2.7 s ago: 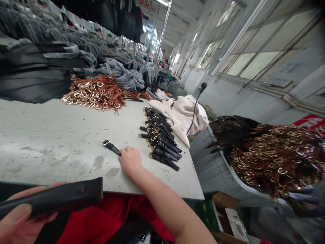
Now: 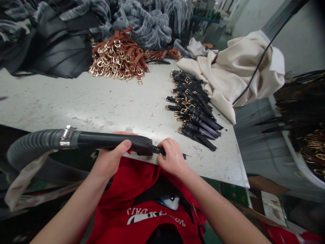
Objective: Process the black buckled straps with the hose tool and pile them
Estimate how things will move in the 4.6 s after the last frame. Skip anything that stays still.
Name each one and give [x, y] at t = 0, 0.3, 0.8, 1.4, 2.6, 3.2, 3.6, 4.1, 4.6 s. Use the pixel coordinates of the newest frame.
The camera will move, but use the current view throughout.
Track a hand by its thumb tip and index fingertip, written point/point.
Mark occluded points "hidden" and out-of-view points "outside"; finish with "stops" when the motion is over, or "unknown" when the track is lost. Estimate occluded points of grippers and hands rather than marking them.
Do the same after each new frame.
black hose tool with gray ribbed hose: [113, 142] [117, 144] [137, 140] [138, 144] [113, 147] stops
black strap with gold buckle: [166, 152] [167, 152] [172, 151] [173, 150] [163, 153] [158, 152] stops
left hand: [130, 141]/[129, 138] [140, 144]/[136, 139] [151, 147]/[149, 140] [150, 149]/[148, 143] [132, 145]/[127, 141] stops

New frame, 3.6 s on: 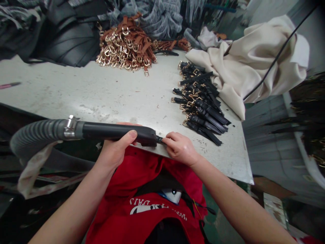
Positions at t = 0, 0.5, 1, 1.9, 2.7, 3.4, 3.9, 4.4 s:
black hose tool with gray ribbed hose: [118, 132] [118, 133] [119, 133] [119, 135] [119, 136] [132, 122] [144, 125] [126, 123]
black strap with gold buckle: [162, 140] [162, 141] [163, 141] [165, 140] [165, 140] [166, 141] [170, 138] [164, 139]
left hand: [136, 132]/[134, 128] [137, 131]/[133, 129] [136, 132]/[133, 129] [136, 133]/[132, 130] [137, 133]/[132, 131] [157, 127]/[152, 123] [157, 128]/[151, 127] [152, 126]/[146, 126]
right hand: [167, 144]/[160, 142] [168, 144]/[161, 143] [168, 144]/[162, 143] [167, 131]/[166, 134] [168, 131]/[166, 133] [168, 138]/[167, 139] stops

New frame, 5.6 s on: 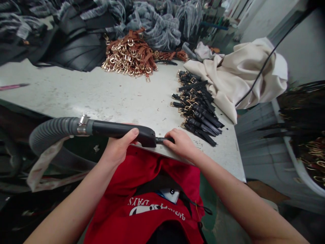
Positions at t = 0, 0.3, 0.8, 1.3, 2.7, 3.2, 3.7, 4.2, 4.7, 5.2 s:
black hose tool with gray ribbed hose: [122, 131] [118, 138] [117, 147] [116, 147] [118, 150] [125, 146] [131, 142] [123, 146] [117, 141] [148, 131]
black strap with gold buckle: [164, 141] [163, 147] [163, 149] [164, 151] [165, 152] [169, 152] [167, 153] [166, 146] [166, 147] [172, 145]
left hand: [138, 129]/[132, 129] [135, 137]/[131, 134] [137, 147]/[133, 142] [135, 147]/[131, 142] [140, 148]/[135, 143] unknown
right hand: [165, 139]/[165, 139] [167, 145]/[163, 145] [161, 150]/[160, 150] [161, 151]/[162, 151] [169, 154]/[163, 143] [170, 154]/[163, 141] [169, 153]/[163, 142] [170, 149]/[163, 143] [170, 149]/[164, 141] [172, 149]/[166, 136]

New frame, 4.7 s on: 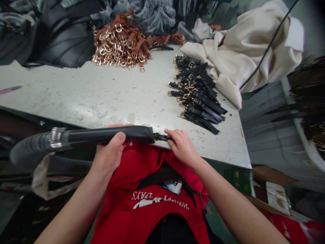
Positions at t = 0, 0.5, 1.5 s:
black hose tool with gray ribbed hose: [110, 135] [143, 122] [86, 147]
black strap with gold buckle: [166, 138] [173, 135] [167, 130]
left hand: [129, 133]/[127, 128] [159, 127]/[156, 123] [102, 141]/[104, 139]
right hand: [170, 139]/[163, 132] [172, 140]/[165, 126] [173, 131]/[165, 124]

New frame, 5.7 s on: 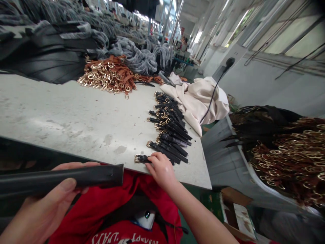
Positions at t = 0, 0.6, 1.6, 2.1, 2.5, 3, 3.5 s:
black hose tool with gray ribbed hose: [63, 180] [94, 161] [99, 154] [89, 151] [115, 158] [114, 152] [48, 174]
left hand: [81, 171]/[84, 168] [120, 160]/[116, 155] [116, 153]/[114, 148] [99, 147]/[99, 145] [128, 154]/[126, 151] [125, 149]/[122, 147] [65, 165]/[67, 163]

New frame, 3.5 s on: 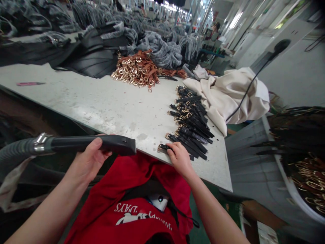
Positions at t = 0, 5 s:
pink thread snips: [30, 84] [27, 77]
left hand: [105, 138]/[105, 138] [36, 92]/[31, 88]

